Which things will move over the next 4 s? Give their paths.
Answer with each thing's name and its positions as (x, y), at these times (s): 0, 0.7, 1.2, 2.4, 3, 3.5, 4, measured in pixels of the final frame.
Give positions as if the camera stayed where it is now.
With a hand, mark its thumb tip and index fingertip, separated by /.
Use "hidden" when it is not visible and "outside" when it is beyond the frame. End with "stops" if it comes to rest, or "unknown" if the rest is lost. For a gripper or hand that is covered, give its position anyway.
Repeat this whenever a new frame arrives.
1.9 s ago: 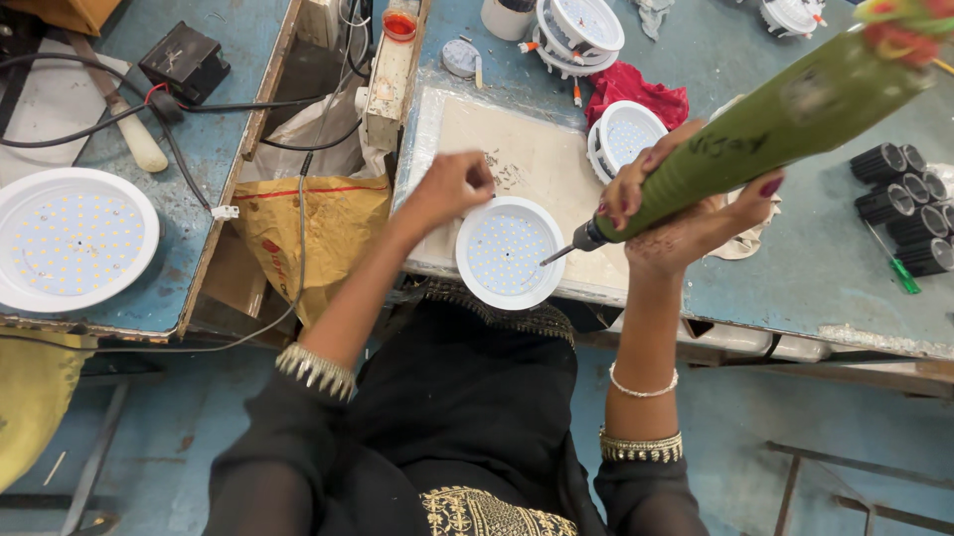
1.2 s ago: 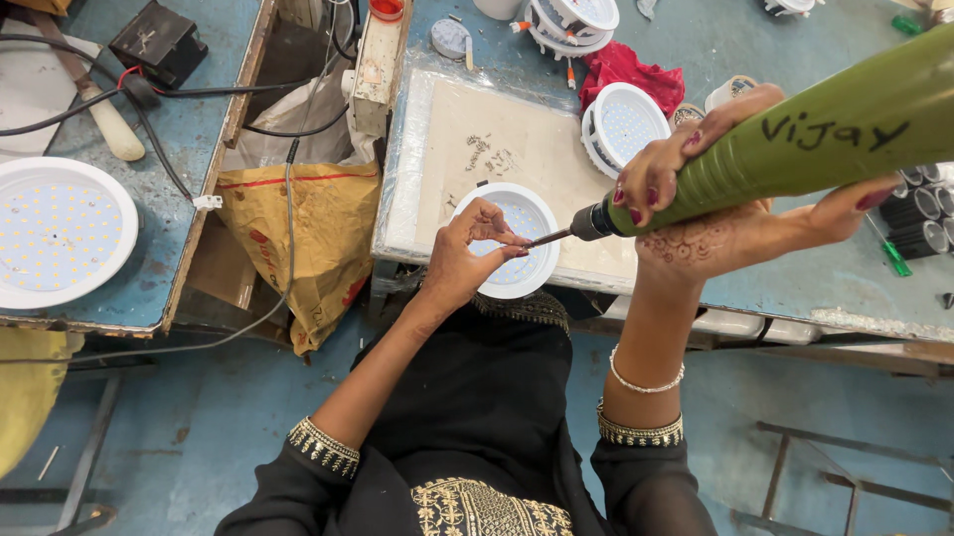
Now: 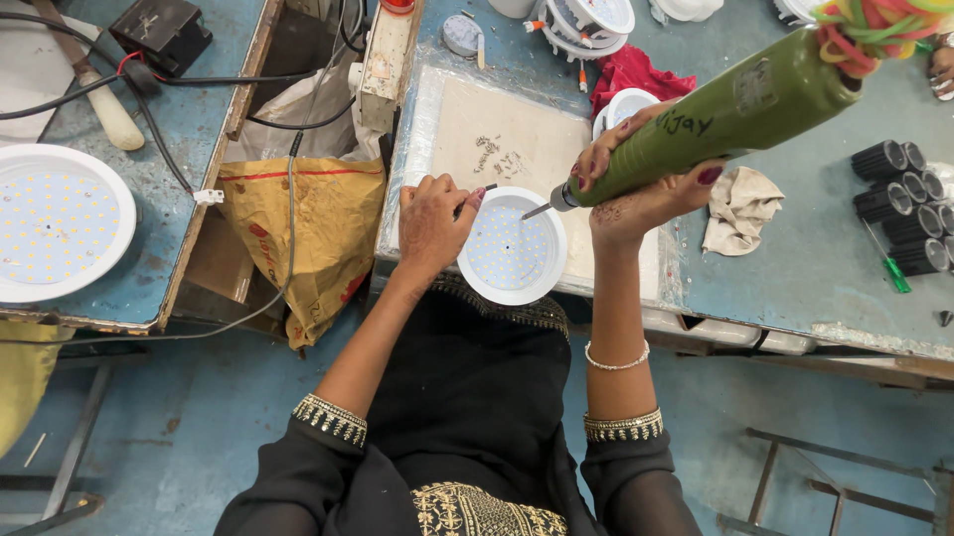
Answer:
green electric screwdriver: (708, 127) (699, 118) (760, 124) (848, 159) (819, 176) (744, 223) (745, 234)
left hand: (483, 196)/(471, 204) (482, 198)/(470, 206) (478, 140)/(476, 129) (540, 249)/(541, 197) (533, 246)/(519, 177) (490, 198)/(471, 204) (490, 198)/(474, 204)
right hand: (730, 175)/(640, 132) (723, 158)/(619, 136) (800, 177)/(676, 142) (937, 229)/(742, 172) (877, 239)/(716, 186) (770, 277)/(668, 217) (764, 289)/(665, 225)

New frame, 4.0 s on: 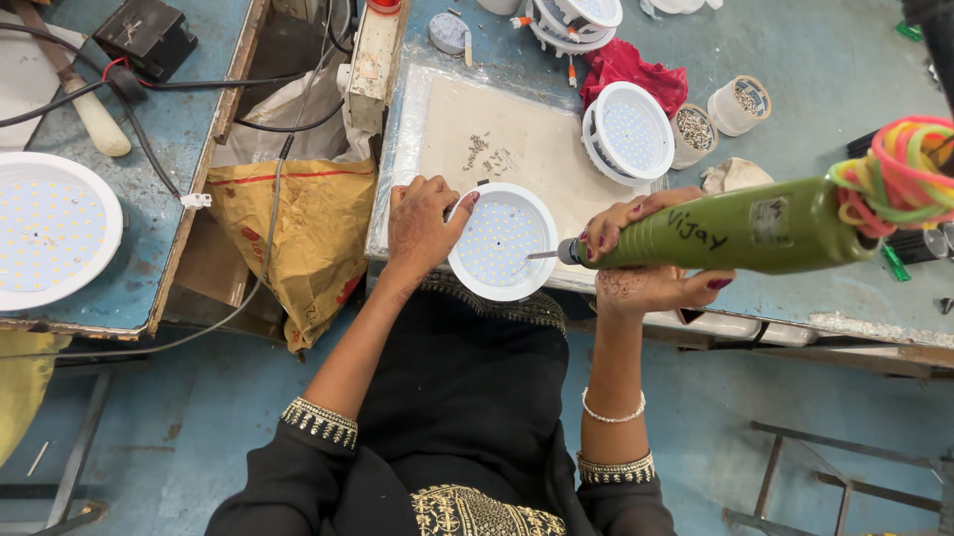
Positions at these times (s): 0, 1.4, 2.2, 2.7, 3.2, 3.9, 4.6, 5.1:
green electric screwdriver: (723, 228) (753, 184) (817, 171) (809, 184) (730, 216) (664, 211) (656, 233) (685, 201)
left hand: (476, 200)/(460, 206) (479, 145)/(482, 140) (518, 269)/(514, 235) (517, 276)/(515, 240) (484, 195)/(457, 186) (484, 187)/(470, 201) stops
right hand: (742, 282)/(646, 221) (784, 237)/(669, 192) (905, 239)/(711, 194) (908, 253)/(701, 210) (789, 278)/(642, 211) (691, 267)/(585, 216) (675, 291)/(579, 226) (719, 256)/(606, 207)

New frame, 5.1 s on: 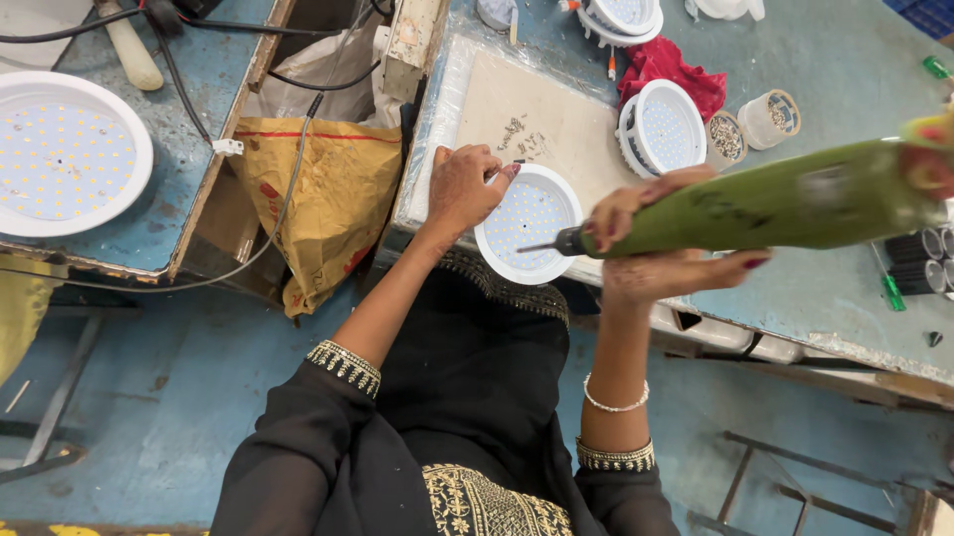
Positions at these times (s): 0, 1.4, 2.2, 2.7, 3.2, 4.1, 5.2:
green electric screwdriver: (745, 208) (754, 185) (757, 118) (724, 97) (724, 61) (740, 82) (630, 106)
right hand: (773, 267)/(659, 205) (675, 190)/(690, 199) (703, 126)/(719, 119) (684, 109)/(701, 98) (677, 114)/(694, 100) (650, 117)/(670, 100) (559, 130)/(594, 122)

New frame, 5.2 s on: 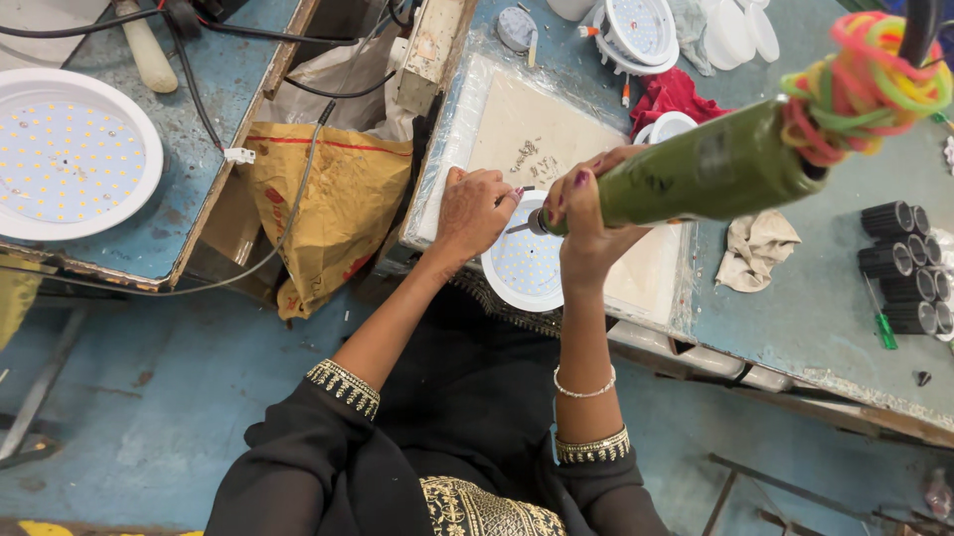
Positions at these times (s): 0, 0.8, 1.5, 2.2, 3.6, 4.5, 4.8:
green electric screwdriver: (678, 176) outside hidden hidden hidden hidden hidden
round white LED light: (532, 252) (541, 252) (556, 254) (11, 149) (55, 66) (73, 85) (73, 85)
round white LED light: (672, 136) (672, 136) (672, 136) (672, 136) (703, 182) (680, 195) (577, 249)
left hand: (519, 193)/(510, 205) (530, 196)/(519, 207) (533, 196)/(523, 205) outside (66, 144)/(70, 138) (179, 199)/(179, 199) (460, 228)/(460, 218)
right hand: (579, 170)/(613, 164) (787, 1)/(784, 9) (651, 205)/(642, 211) (644, 212)/(638, 218) (660, 224)/(677, 222) (673, 247)/(696, 238) (596, 305)/(615, 287)

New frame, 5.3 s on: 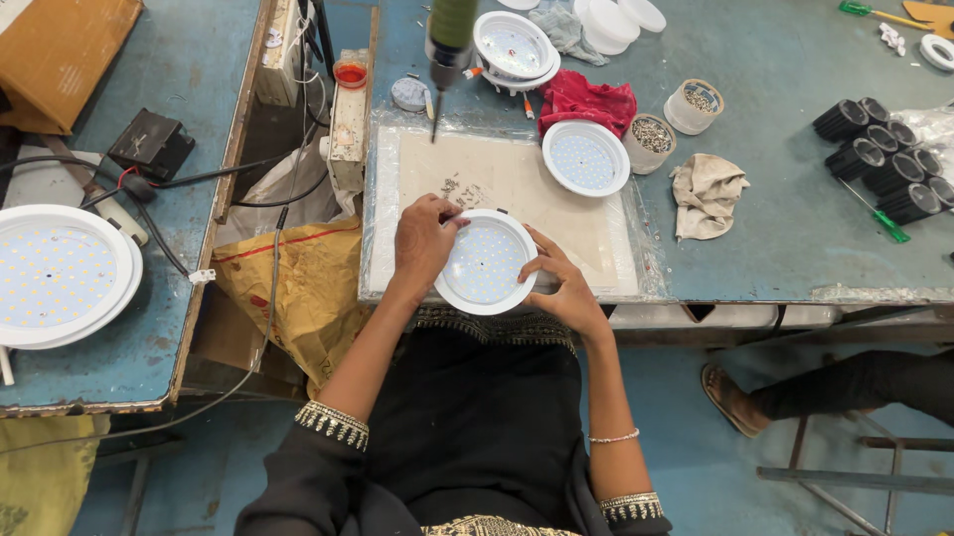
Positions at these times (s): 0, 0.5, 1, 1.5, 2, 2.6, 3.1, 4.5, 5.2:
left hand: (465, 218)/(458, 212) (284, 232)/(257, 239) (374, 249)/(340, 214) (459, 240)/(460, 226) (459, 254)/(462, 229) (461, 242)/(461, 225) (462, 234)/(461, 228) (464, 240)/(465, 233) (440, 177)/(442, 173)
right hand: (521, 307)/(522, 286) (519, 306)/(519, 282) (520, 247)/(518, 246) (516, 241)/(508, 239) (520, 238)/(514, 229) (519, 254)/(517, 225) (516, 260)/(515, 216) (512, 235)/(507, 227) (545, 218)/(537, 213)

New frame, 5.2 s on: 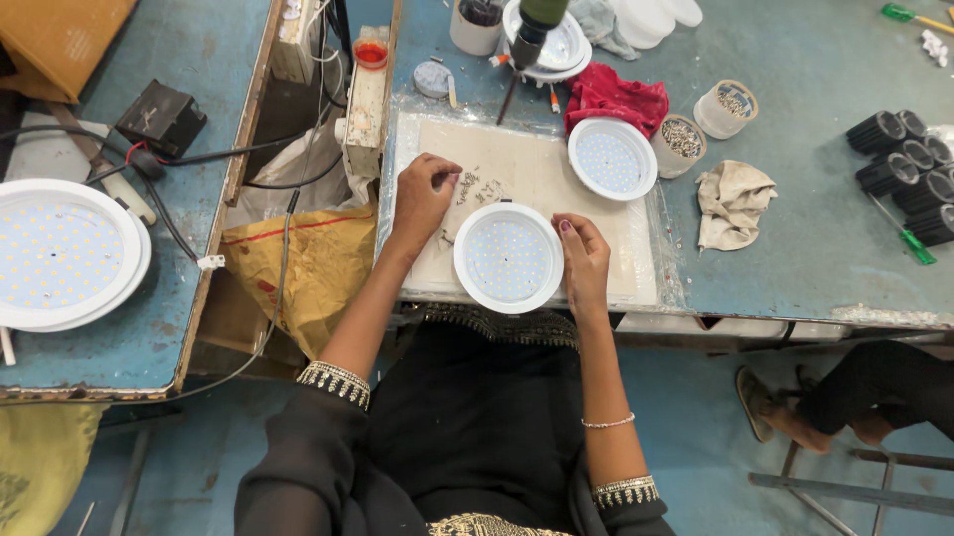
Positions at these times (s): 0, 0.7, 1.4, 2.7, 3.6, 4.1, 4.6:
green electric screwdriver: (537, 21) (537, 21) (537, 21) hidden (644, 157) (629, 163) (620, 160)
left hand: (456, 174)/(459, 170) (462, 174)/(465, 168) (473, 202)/(476, 194) (456, 240)/(457, 235) (507, 280)/(505, 271) stops

